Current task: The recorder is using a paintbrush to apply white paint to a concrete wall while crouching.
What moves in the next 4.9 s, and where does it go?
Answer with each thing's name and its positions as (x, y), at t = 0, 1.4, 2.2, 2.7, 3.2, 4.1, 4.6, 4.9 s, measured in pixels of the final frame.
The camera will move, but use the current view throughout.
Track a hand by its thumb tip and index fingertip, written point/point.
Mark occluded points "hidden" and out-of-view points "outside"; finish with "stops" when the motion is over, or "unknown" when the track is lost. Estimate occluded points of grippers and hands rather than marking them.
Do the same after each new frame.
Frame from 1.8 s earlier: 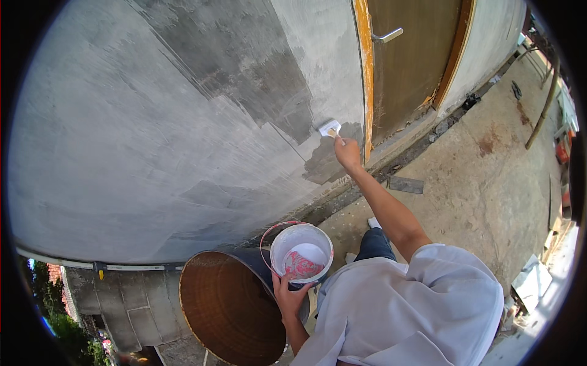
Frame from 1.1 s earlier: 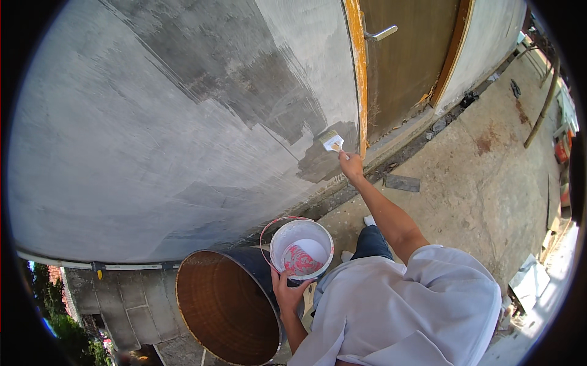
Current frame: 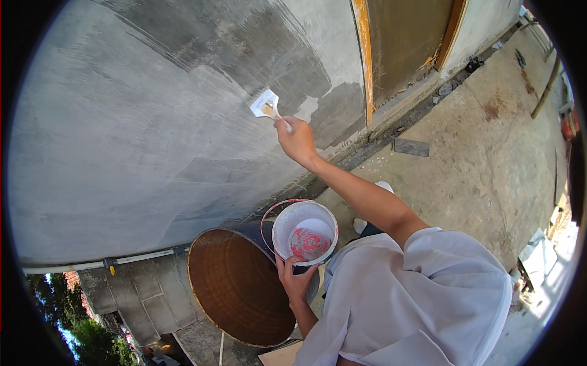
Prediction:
wide white paintbrush: (267, 106) (328, 127) (326, 117) (327, 114) (318, 66) (336, 59) (322, 24) (347, 66)
small white paint bucket with red handle: (305, 234) (305, 229) (307, 227) (311, 222) (307, 207) (320, 189) (320, 186) (319, 182)
left hand: (317, 265)/(298, 259) (312, 261)/(294, 255) (314, 260)/(297, 254) (319, 255)/(301, 249) (321, 241)/(300, 235) (330, 221)/(311, 214) (330, 218)/(310, 210) (330, 216)/(310, 209)
right hand: (278, 118)/(278, 126) (329, 135)/(330, 139) (330, 125)/(334, 130) (333, 121)/(336, 126) (337, 83)/(331, 91) (355, 74)/(350, 81) (350, 43)/(340, 54) (362, 80)/(358, 87)

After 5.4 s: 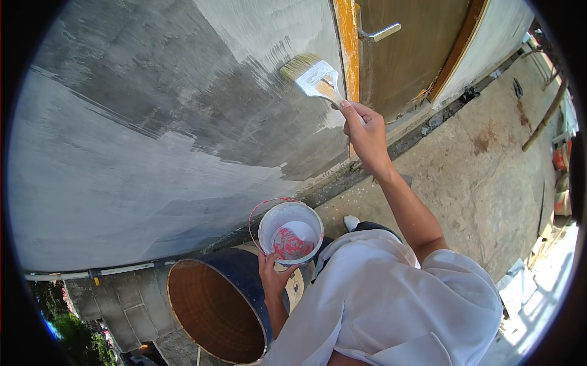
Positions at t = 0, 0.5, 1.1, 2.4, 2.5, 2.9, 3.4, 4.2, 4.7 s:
wide white paintbrush: (318, 81) (343, 111) (346, 128) (340, 93) (346, 116) (335, 70) (344, 115) (341, 105) (321, 76)
small white paint bucket with red handle: (291, 233) (290, 231) (289, 233) (293, 222) (292, 222) (293, 221) (294, 221) stops
left hand: (297, 265)/(279, 256) (295, 262)/(278, 254) (297, 264)/(279, 255) (300, 254)/(282, 244) (299, 254)/(282, 245) (300, 253)/(282, 243) (302, 252)/(284, 244) (304, 254)/(287, 246) (306, 253)/(289, 245)
right hand: (342, 107)/(334, 115) (353, 124)/(349, 132) (355, 139)/(352, 143) (357, 116)/(349, 122) (358, 133)/(352, 139) (356, 97)/(348, 105) (357, 127)/(350, 135) (352, 120)/(343, 129) (340, 104)/(330, 108)

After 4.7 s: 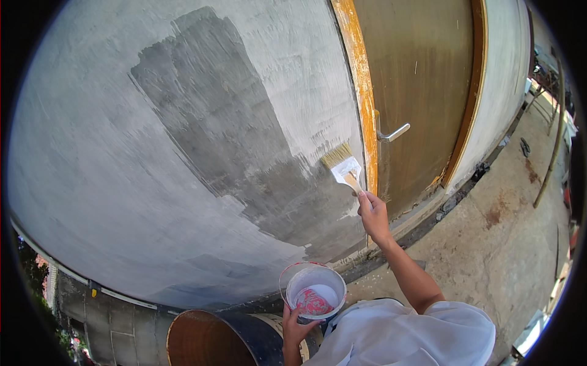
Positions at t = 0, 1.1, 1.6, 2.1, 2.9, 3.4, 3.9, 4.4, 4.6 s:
wide white paintbrush: (347, 171) (359, 168) (359, 212) (366, 214) (363, 220) (354, 223) (330, 221) (344, 217) (323, 186)
small white paint bucket with red handle: (316, 293) (316, 293) (315, 295) (312, 298) (308, 297) (307, 296) (306, 298) (304, 300) (308, 296)
left hand: (320, 321)/(304, 312) (317, 321)/(302, 310) (314, 323)/(299, 314) (313, 327)/(296, 316) (310, 327)/(293, 316) stops
right hand: (360, 194)/(352, 197) (370, 183)/(366, 188) (367, 223)/(365, 225) (368, 221)/(368, 226) (367, 227)/(370, 232) (361, 233)/(363, 235) (342, 235)/(342, 236) (350, 228)/(352, 233) (339, 209)/(335, 213)

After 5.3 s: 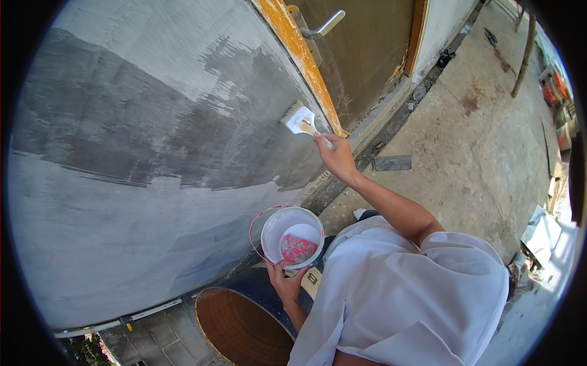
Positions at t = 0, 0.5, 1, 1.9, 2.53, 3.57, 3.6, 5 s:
wide white paintbrush: (302, 122) (338, 142) (306, 98) (302, 226) (283, 232) (273, 263) (276, 266) (274, 281)
small white paint bucket with red handle: (293, 238) (292, 238) (297, 232) (293, 233) (287, 239) (266, 266) stops
left hand: (306, 267)/(287, 262) (305, 268)/(286, 264) (308, 264)/(289, 258) (317, 260)/(299, 260) (312, 264)/(294, 266) (293, 288)/(275, 292) (292, 289)/(274, 292) (286, 289)/(267, 288)
right hand: (317, 136)/(317, 141) (340, 146)/(342, 149) (326, 116)/(325, 119) (316, 219)/(311, 214) (304, 226)/(305, 220) (299, 264)/(301, 255) (298, 265)/(300, 256) (277, 280)/(279, 270)

